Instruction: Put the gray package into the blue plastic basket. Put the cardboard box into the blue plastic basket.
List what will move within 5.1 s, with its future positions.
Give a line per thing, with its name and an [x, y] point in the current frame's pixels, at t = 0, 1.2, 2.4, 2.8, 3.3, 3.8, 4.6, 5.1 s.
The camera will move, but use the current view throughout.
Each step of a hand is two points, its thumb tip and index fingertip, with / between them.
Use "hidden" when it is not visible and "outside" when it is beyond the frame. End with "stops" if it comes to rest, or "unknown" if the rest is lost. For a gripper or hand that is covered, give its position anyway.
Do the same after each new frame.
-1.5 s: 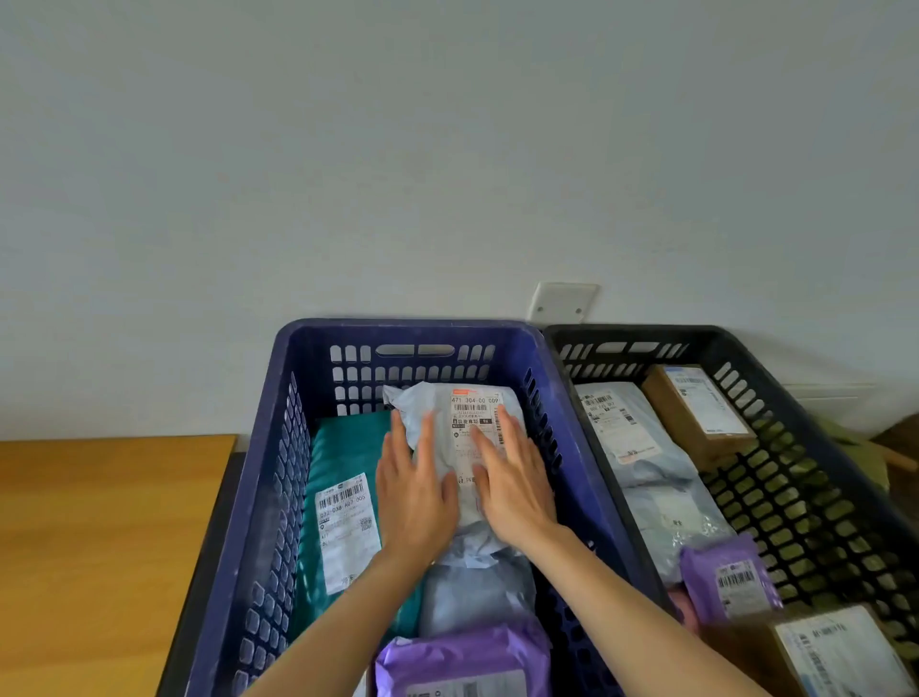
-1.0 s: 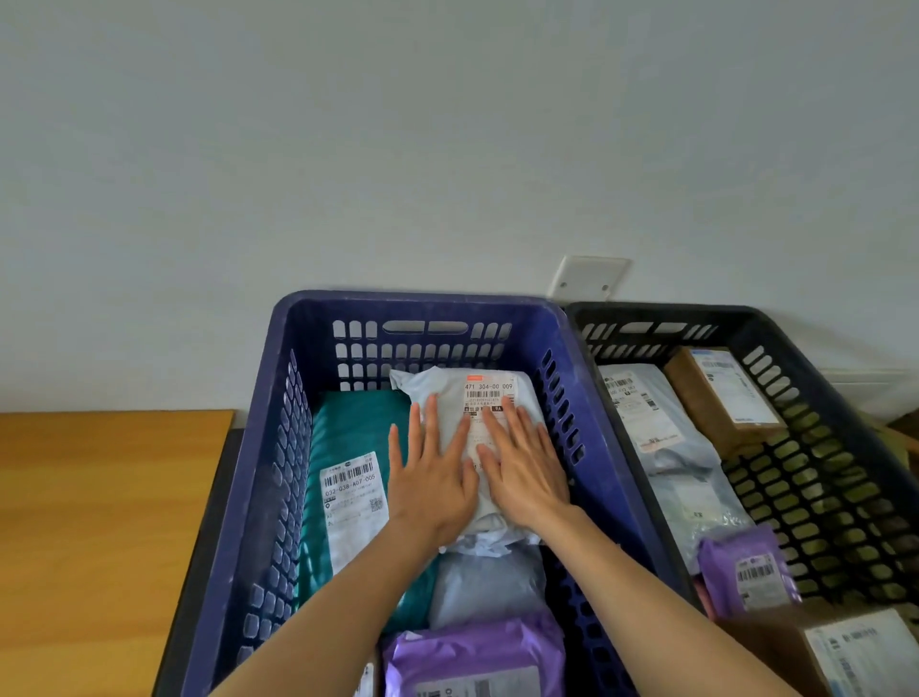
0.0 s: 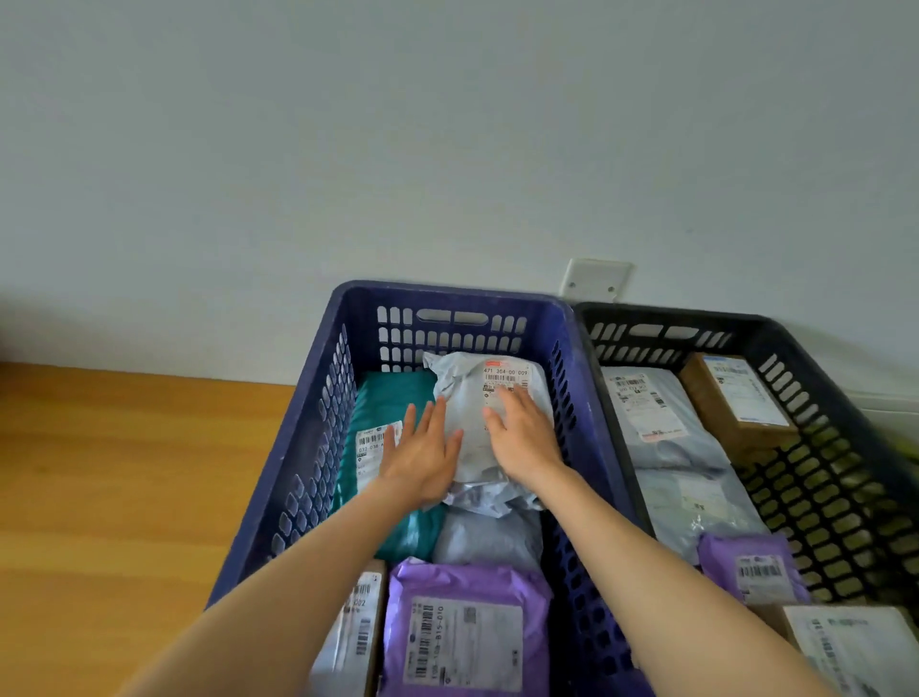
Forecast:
left hand: [458, 426]/[439, 392] outside outside outside outside outside outside outside
right hand: [488, 403]/[500, 379] outside outside outside outside outside outside outside

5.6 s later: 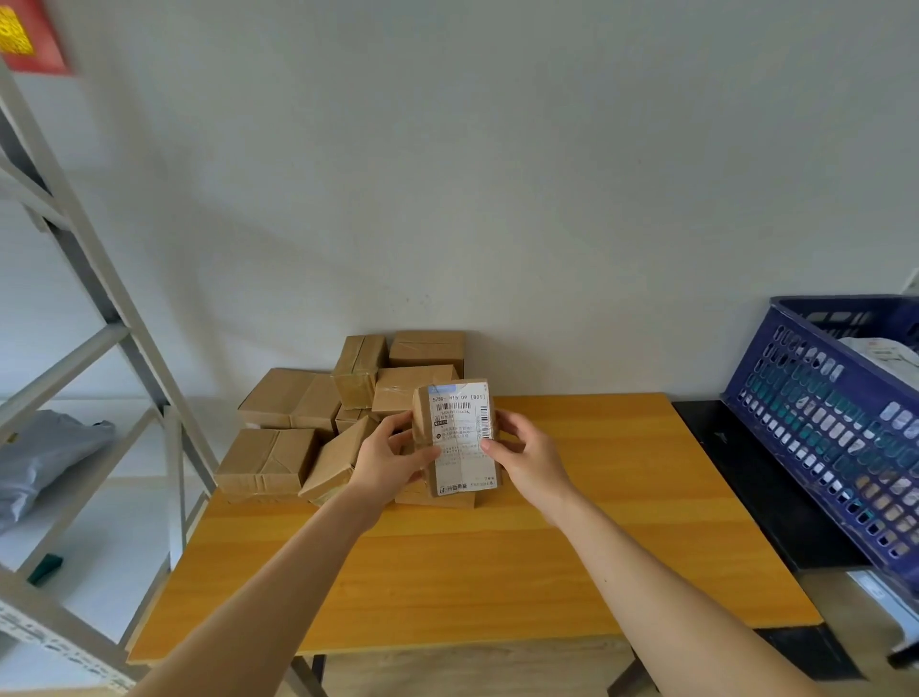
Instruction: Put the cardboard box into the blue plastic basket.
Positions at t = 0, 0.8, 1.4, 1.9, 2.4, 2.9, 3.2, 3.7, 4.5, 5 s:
small taped cardboard box: [457, 438] [608, 471] outside outside outside outside outside outside outside outside
left hand: [438, 452]/[419, 413] [584, 474]/[561, 445] outside/[895, 526] outside outside outside outside outside outside outside/[915, 449]
right hand: [484, 440]/[489, 409] [640, 483]/[645, 457] outside outside outside outside outside outside outside outside

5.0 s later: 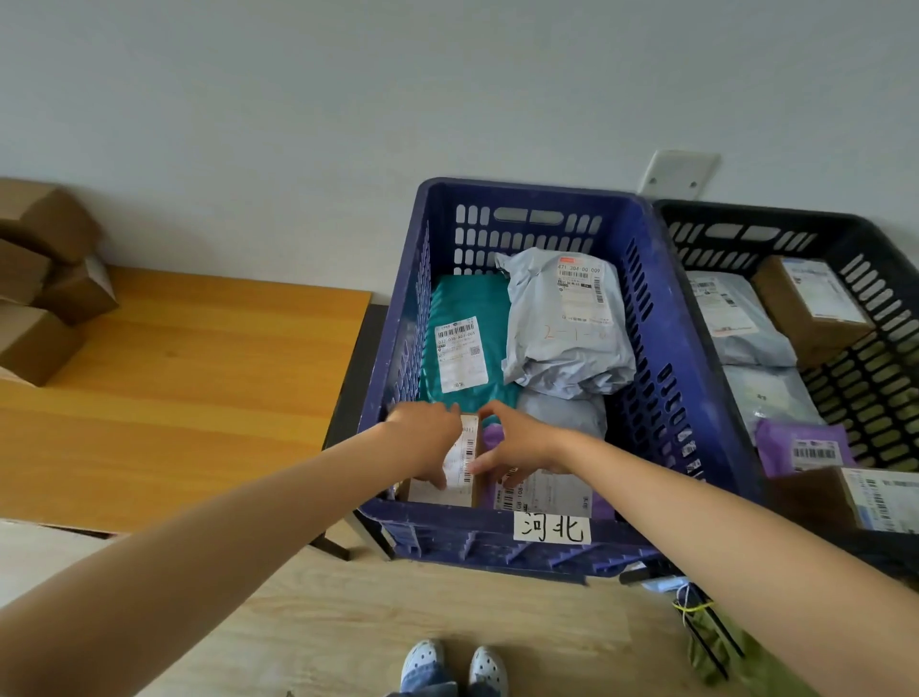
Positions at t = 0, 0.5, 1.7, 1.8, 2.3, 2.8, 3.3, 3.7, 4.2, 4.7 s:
left hand: [447, 477]/[454, 403] [443, 413]/[455, 378] outside outside outside outside outside outside outside outside
right hand: [472, 469]/[473, 420] [473, 433]/[478, 388] [47, 326]/[61, 298] [0, 341]/[19, 314] outside outside outside/[25, 251] outside/[14, 244] outside/[5, 242] outside

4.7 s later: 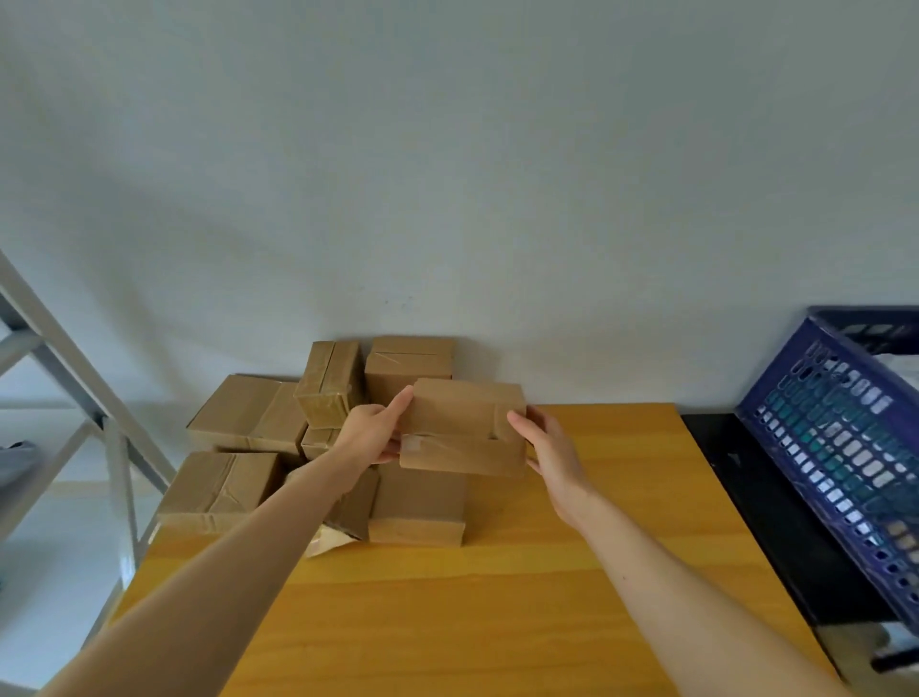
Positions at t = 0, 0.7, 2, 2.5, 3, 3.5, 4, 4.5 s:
oblong cardboard box with label: [462, 427] [548, 485] [538, 481] [562, 519] [574, 489] [567, 508] [686, 600] outside
left hand: [413, 388]/[412, 421] [463, 485]/[478, 483] [548, 505]/[509, 444] [569, 506]/[503, 411] [558, 524]/[521, 442] [540, 542]/[514, 460] [667, 633]/[640, 539] outside
right hand: [508, 408]/[515, 401] [600, 540]/[614, 486] [556, 542]/[598, 465] [569, 557]/[618, 446] [617, 517]/[611, 458] [617, 551]/[619, 480] [759, 670]/[774, 592] outside

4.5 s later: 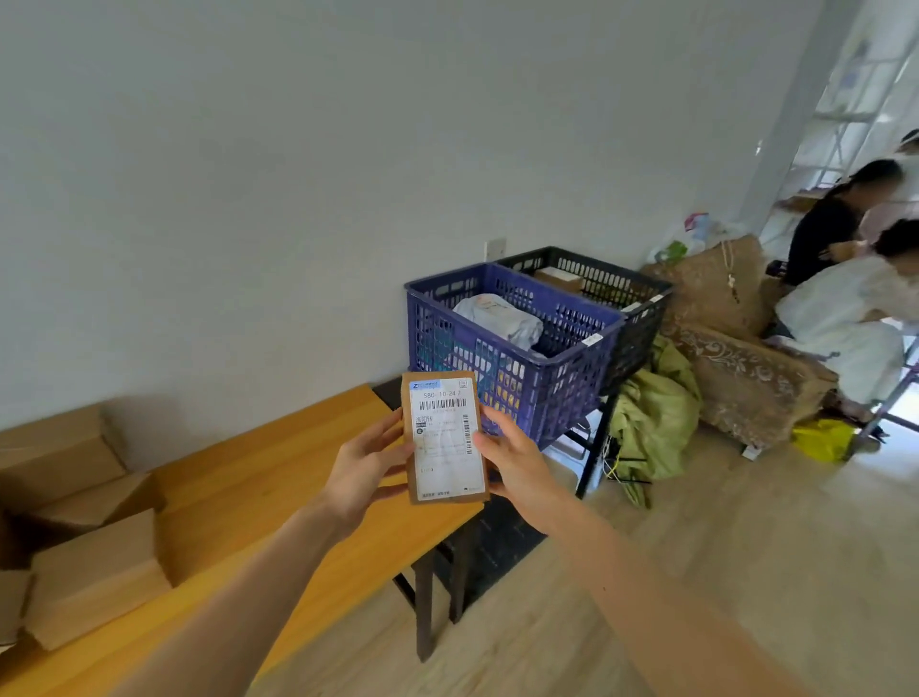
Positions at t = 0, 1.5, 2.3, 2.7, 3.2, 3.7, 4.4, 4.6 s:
oblong cardboard box with label: [444, 437] [564, 276] [479, 290] [466, 306] [466, 310] stops
left hand: [418, 437]/[403, 403] [551, 285]/[538, 264] [472, 292]/[467, 280] [458, 305]/[455, 301] [457, 312]/[452, 306] [453, 307]/[443, 309] [460, 305]/[441, 301] [456, 281]/[443, 272]
right hand: [473, 434]/[470, 408] [578, 273]/[571, 263] [487, 291]/[477, 282] [474, 309]/[463, 299] [470, 311]/[462, 294] [470, 310]/[459, 297] [463, 292]/[453, 282] [454, 280]/[443, 269]

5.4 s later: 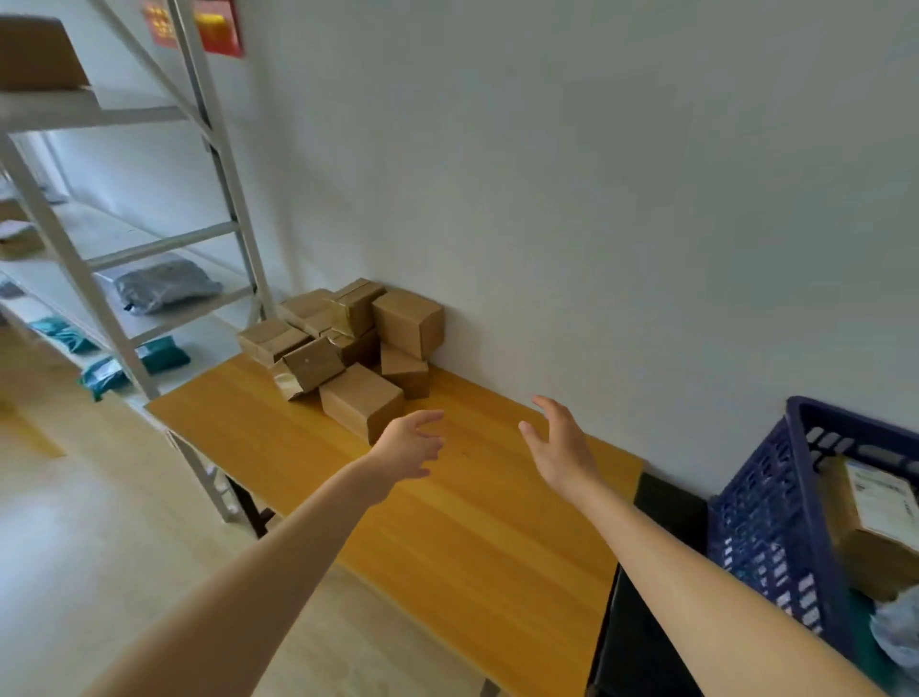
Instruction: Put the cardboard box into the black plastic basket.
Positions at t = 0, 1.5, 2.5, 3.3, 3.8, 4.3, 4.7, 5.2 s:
wide cardboard box with label: [362, 402] [373, 417] [403, 418] [390, 379] [372, 362] [350, 329] [338, 325] [339, 346]
left hand: [443, 438]/[442, 412] [322, 413]/[317, 400] [326, 416]/[347, 399] [307, 362]/[315, 338] [284, 354]/[293, 307] [270, 320]/[275, 304] [252, 312]/[264, 297] [244, 331]/[266, 304]
right hand: [522, 416]/[531, 394] [370, 406]/[392, 417] [401, 399]/[413, 405] [348, 401]/[407, 370] [326, 370]/[375, 352] [299, 349]/[340, 335] [283, 339]/[320, 322] [278, 362]/[314, 330]

